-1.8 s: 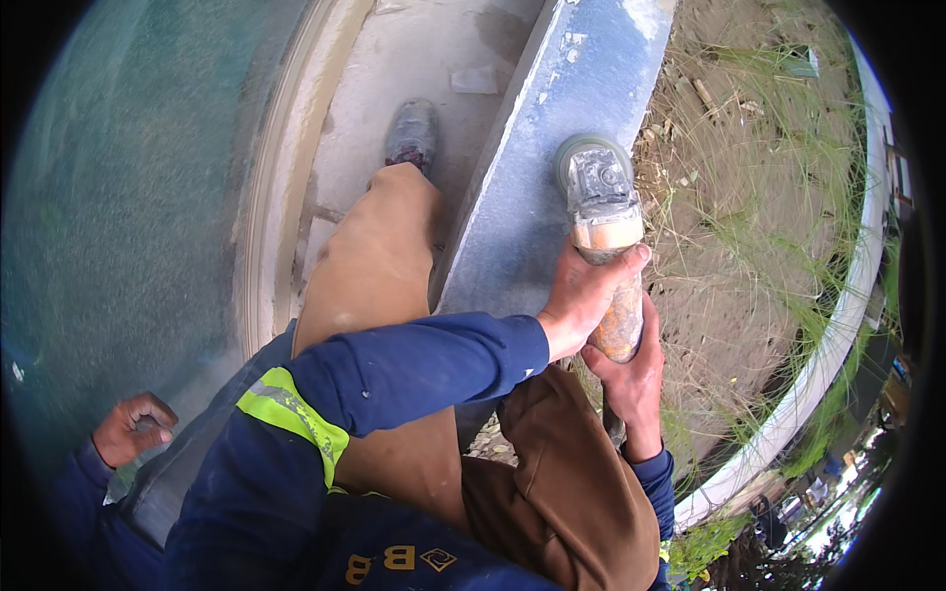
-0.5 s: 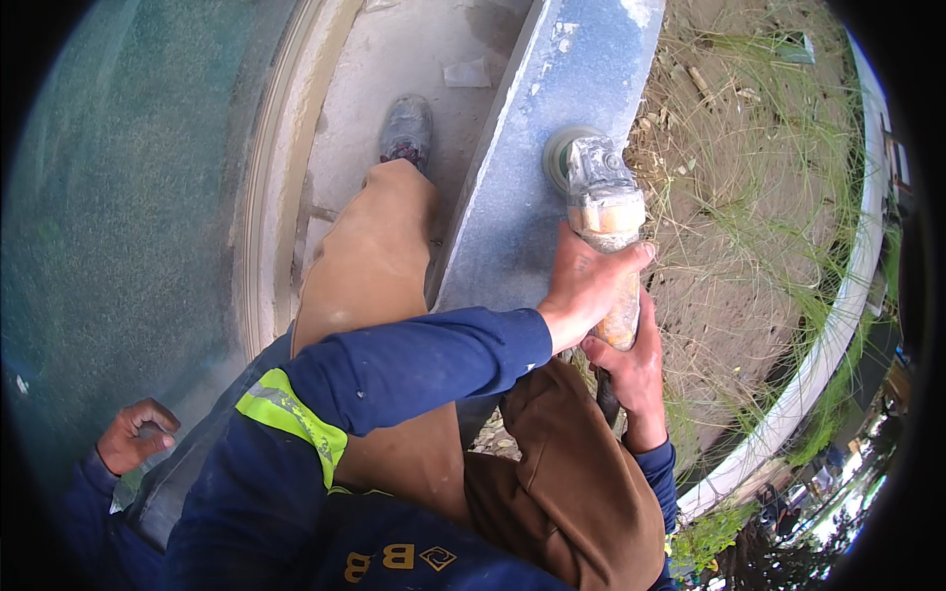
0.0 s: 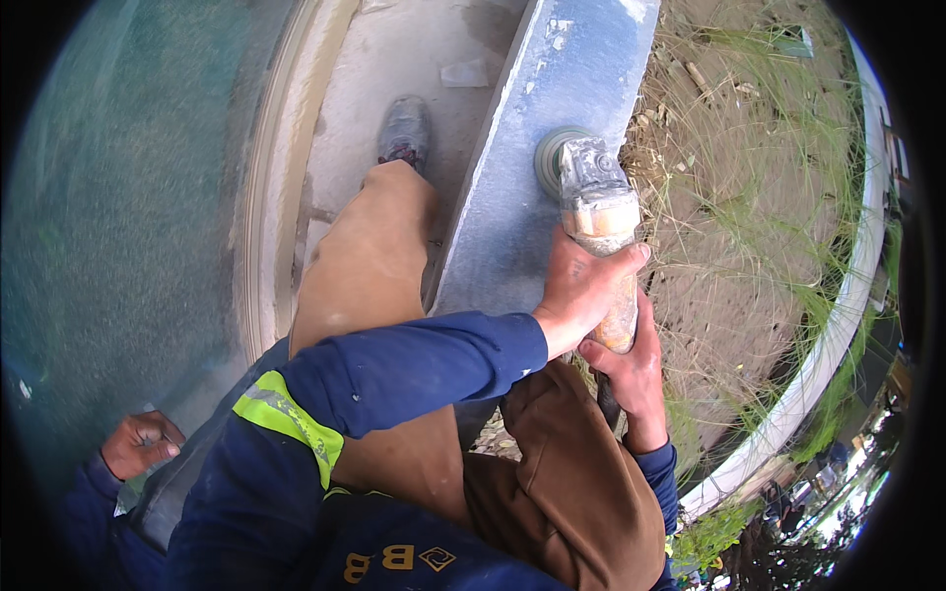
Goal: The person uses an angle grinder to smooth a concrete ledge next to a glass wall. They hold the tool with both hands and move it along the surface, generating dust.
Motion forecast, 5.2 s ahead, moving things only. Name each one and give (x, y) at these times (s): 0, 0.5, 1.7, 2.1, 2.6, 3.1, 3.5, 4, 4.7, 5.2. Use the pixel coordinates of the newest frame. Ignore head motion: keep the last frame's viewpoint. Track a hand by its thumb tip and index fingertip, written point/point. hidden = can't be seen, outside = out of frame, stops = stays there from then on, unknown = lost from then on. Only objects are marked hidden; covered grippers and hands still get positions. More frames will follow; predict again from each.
dusty orange angle grinder: (603, 229) (604, 234) (590, 244) (597, 243) (599, 246) (597, 253) (595, 253) (590, 256) (596, 239) (657, 228)
left hand: (642, 248)/(621, 228) (643, 260)/(612, 231) (632, 266)/(594, 239) (639, 268)/(602, 238) (638, 269)/(606, 240) (639, 278)/(604, 249) (637, 276)/(607, 248) (636, 278)/(604, 249) (639, 264)/(605, 239) (683, 259)/(659, 216)
right hand: (584, 347)/(622, 282) (584, 352)/(622, 288) (581, 363)/(616, 294) (583, 362)/(620, 293) (583, 364)/(622, 296) (582, 370)/(619, 302) (584, 370)/(621, 302) (584, 371)/(619, 302) (586, 358)/(621, 290) (608, 337)/(652, 275)

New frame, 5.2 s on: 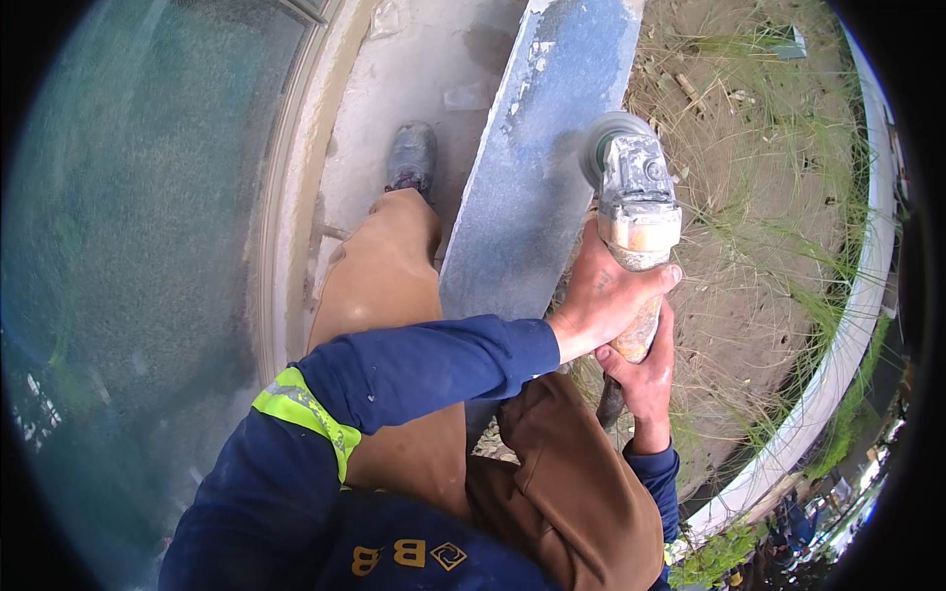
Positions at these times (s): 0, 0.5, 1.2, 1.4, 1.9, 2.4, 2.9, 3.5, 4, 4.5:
dusty orange angle grinder: (641, 239) (592, 241) (584, 247) (591, 260) (589, 257) (582, 248) (585, 250) (588, 252) (580, 246) (566, 239)
left hand: (666, 268)/(643, 228) (629, 267)/(608, 236) (621, 264)/(593, 237) (624, 279)/(591, 249) (626, 278)/(594, 250) (620, 269)/(591, 244) (622, 269)/(593, 245) (624, 272)/(596, 248) (620, 265)/(592, 243) (608, 256)/(582, 233)
right hand: (595, 347)/(642, 287) (574, 350)/(617, 284) (571, 355)/(610, 288) unknown

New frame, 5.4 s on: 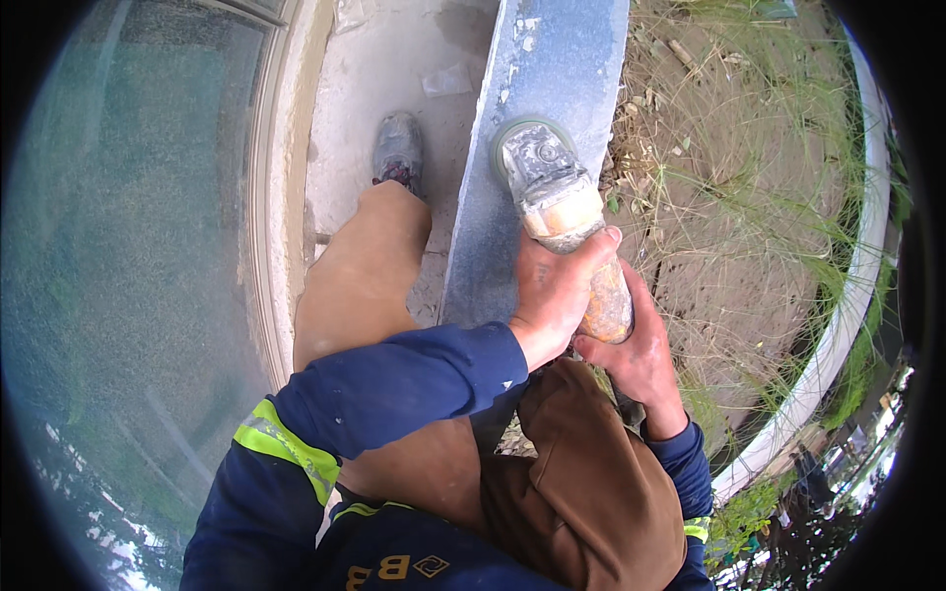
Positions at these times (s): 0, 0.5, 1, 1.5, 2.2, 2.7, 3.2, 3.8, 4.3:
dusty orange angle grinder: (566, 222) (583, 228) (627, 242) (584, 219) (586, 218) (548, 210) (601, 223) (627, 231) (597, 217)
left hand: (617, 240)/(589, 216) (629, 249)/(599, 221) (662, 263)/(633, 234) (628, 241)/(606, 218) (631, 240)/(613, 220) (600, 228)/(582, 211) (642, 242)/(628, 225) (657, 253)/(637, 226) (640, 242)/(613, 213)
right hand: (579, 342)/(615, 261) (586, 345)/(622, 268) (607, 353)/(646, 284) (589, 340)/(627, 262) (591, 339)/(630, 261) (569, 333)/(605, 249) (594, 340)/(634, 267) (605, 343)/(645, 277) (591, 334)/(630, 261)

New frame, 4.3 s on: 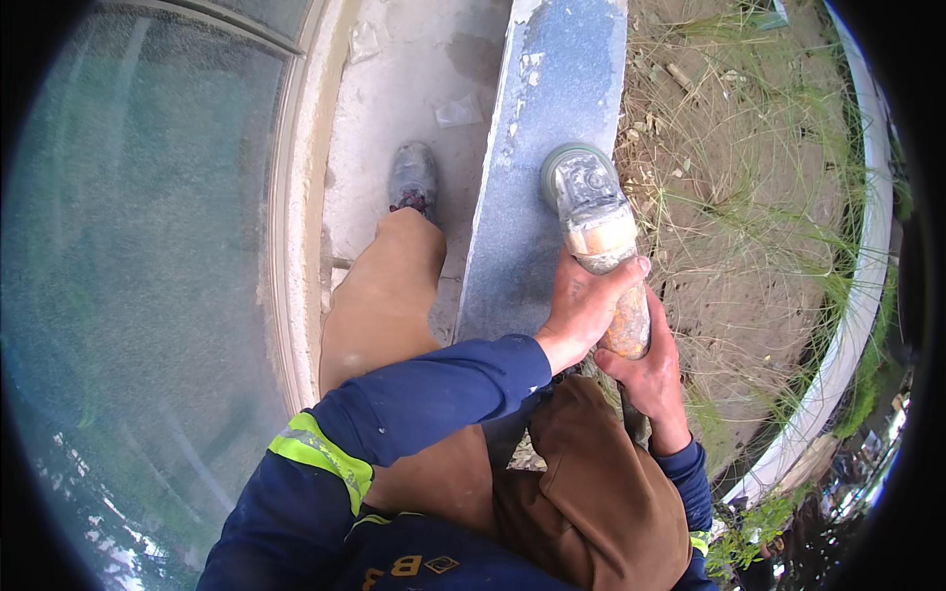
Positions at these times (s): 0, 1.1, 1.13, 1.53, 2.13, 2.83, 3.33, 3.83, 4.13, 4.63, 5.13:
dusty orange angle grinder: (603, 242) (584, 241) (585, 241) (621, 260) (638, 263) (638, 261) (588, 243) (569, 235) (633, 261) (585, 233) (582, 230)
left hand: (643, 264)/(618, 237) (629, 259)/(608, 238) (628, 258)/(608, 238) (655, 275)/(628, 247) (668, 282)/(640, 254) (671, 276)/(654, 251) (627, 254)/(617, 243) (607, 244)/(600, 236) (664, 279)/(643, 252) (623, 243)/(616, 235) (620, 240)/(605, 226)
right hand: (599, 352)/(635, 282) (586, 372)/(630, 296) (587, 373)/(629, 296) (609, 386)/(650, 314) (616, 387)/(659, 321) (616, 384)/(660, 318) (596, 374)/(637, 297) (587, 368)/(625, 285) (614, 385)/(658, 317) (599, 367)/(638, 287) (596, 365)/(634, 283)

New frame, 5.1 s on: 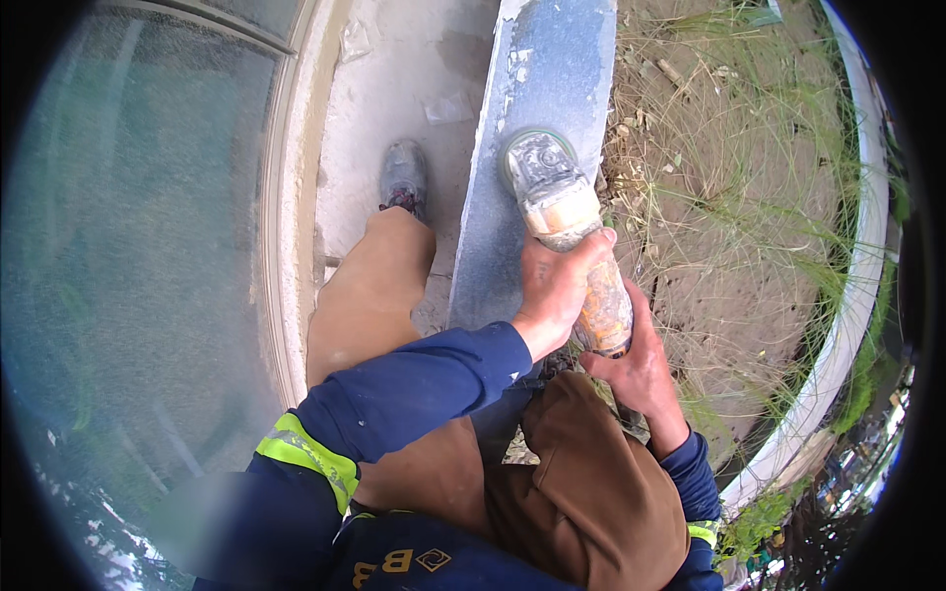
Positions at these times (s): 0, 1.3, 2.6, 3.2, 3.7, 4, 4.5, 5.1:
dusty orange angle grinder: (568, 225) (607, 247) (606, 231) (563, 215) (561, 219) (580, 226) (570, 231) (613, 243)
left hand: (607, 234)/(591, 220) (641, 260)/(625, 241) (643, 247)/(620, 225) (604, 221)/(595, 212) (603, 229)/(576, 206) (616, 234)/(599, 216) (609, 238)/(589, 219) (646, 257)/(614, 232)
right hand: (585, 359)/(622, 277) (600, 371)/(642, 300) (605, 363)/(643, 288) (587, 349)/(622, 267) (584, 351)/(618, 268) (590, 357)/(627, 277) (585, 359)/(622, 279) (601, 371)/(637, 301)

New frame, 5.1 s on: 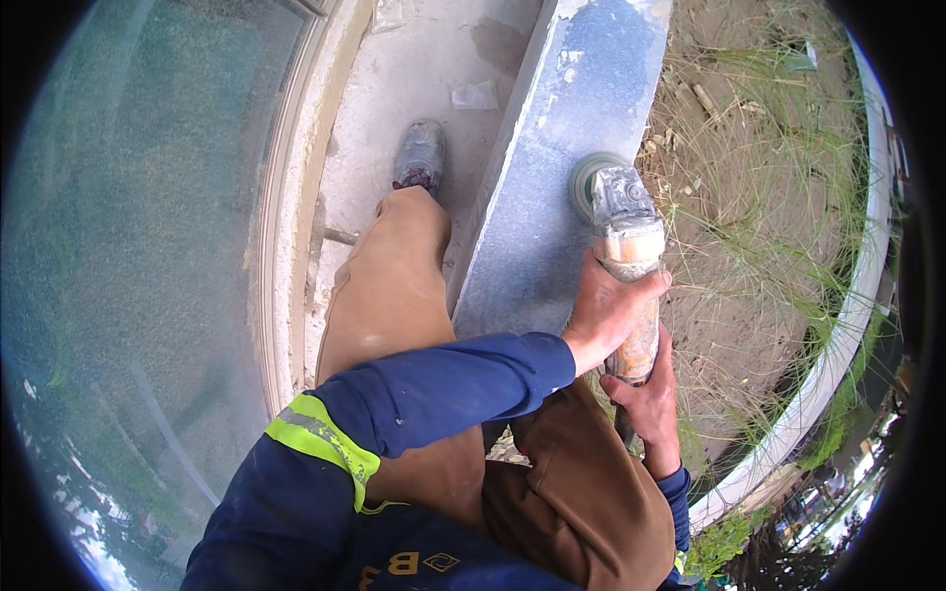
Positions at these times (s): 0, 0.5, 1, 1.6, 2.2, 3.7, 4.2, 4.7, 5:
dusty orange angle grinder: (631, 256) (635, 257) (613, 243) (600, 235) (604, 230) (576, 218) (604, 232) (608, 243) (568, 213)
left hand: (662, 275)/(634, 245) (665, 278)/(630, 251) (651, 258)/(630, 235) (642, 255)/(620, 229) (643, 251)/(622, 224) (623, 234)/(602, 211) (643, 251)/(615, 223) (645, 259)/(623, 230) (611, 228)/(590, 206)
right hand: (603, 379)/(644, 315) (601, 380)/(643, 318) (596, 370)/(638, 303) (590, 365)/(632, 297) (589, 362)/(633, 292) (580, 354)/(621, 279) (589, 362)/(633, 292) (589, 369)/(636, 300) (574, 350)/(615, 273)

